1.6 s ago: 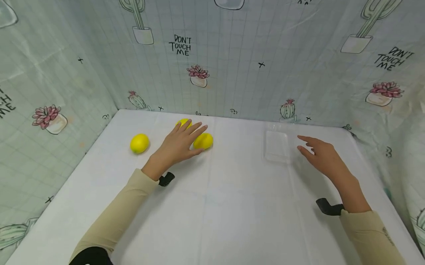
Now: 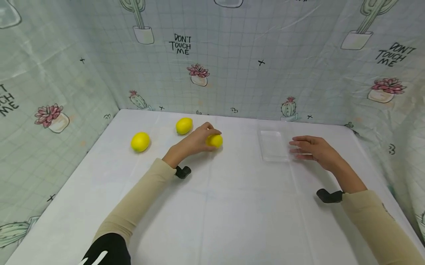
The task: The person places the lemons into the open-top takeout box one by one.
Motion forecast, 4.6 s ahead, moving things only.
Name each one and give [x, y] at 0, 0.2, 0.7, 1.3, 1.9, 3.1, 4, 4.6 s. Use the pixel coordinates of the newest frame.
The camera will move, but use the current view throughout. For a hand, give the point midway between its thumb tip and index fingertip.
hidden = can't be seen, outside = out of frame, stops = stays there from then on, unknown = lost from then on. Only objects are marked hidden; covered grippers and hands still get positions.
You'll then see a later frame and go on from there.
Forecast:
yellow lemon: [214, 141] [216, 142] [219, 148] [224, 143] [234, 140] [258, 120] [271, 111] [280, 113]
left hand: [216, 142] [219, 142] [218, 148] [224, 145] [235, 141] [260, 121] [273, 112] [283, 114]

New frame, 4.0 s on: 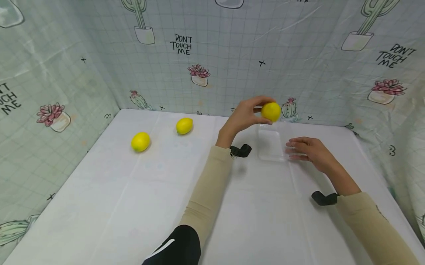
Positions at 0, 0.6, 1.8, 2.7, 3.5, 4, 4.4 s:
yellow lemon: [271, 112] [280, 113] [279, 123] [271, 142] stops
left hand: [273, 112] [283, 115] [281, 124] [266, 118] [223, 113] [191, 124] [185, 124]

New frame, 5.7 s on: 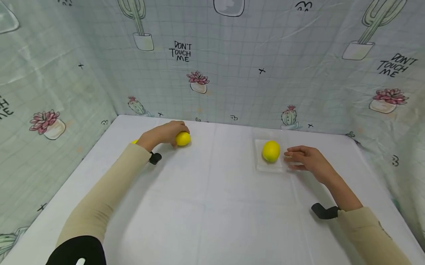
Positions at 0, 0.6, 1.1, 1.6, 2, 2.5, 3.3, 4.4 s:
yellow lemon: [183, 138] [192, 135] [196, 136] [203, 136] [207, 135] [209, 131] [220, 132] [244, 134]
left hand: [182, 141] [193, 138] [198, 137] [204, 138] [209, 137] [211, 133] [220, 132] [244, 135]

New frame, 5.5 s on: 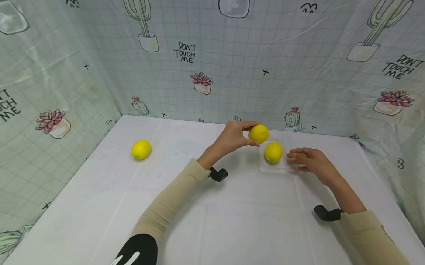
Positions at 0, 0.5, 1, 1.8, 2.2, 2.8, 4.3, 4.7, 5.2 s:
yellow lemon: [258, 134] [267, 126] [275, 125] [278, 144] [278, 141] [275, 139] [270, 140] stops
left hand: [259, 135] [267, 128] [276, 125] [279, 145] [276, 147] [272, 145] [142, 139] [143, 144] [144, 152]

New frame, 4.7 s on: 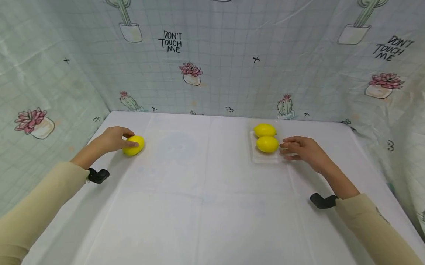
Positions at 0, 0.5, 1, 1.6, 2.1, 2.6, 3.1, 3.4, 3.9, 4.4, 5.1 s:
yellow lemon: [134, 146] [135, 149] [135, 151] [134, 154] [144, 143] [159, 140] [171, 141] [176, 141] [182, 141] [186, 138] [207, 132]
left hand: [132, 141] [133, 149] [134, 152] [135, 156] [146, 145] [159, 141] [171, 141] [176, 142] [182, 141] [185, 140] [208, 134]

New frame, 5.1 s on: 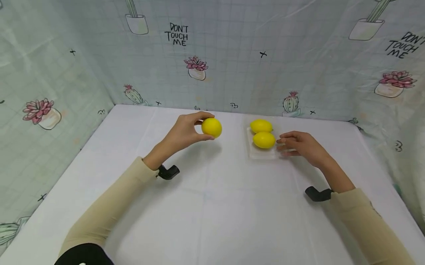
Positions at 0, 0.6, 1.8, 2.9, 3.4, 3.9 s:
yellow lemon: [212, 127] [230, 129] [259, 121] [269, 122] [272, 128] [271, 132]
left hand: [212, 129] [231, 129] [259, 122] [270, 121] [274, 127] [271, 130]

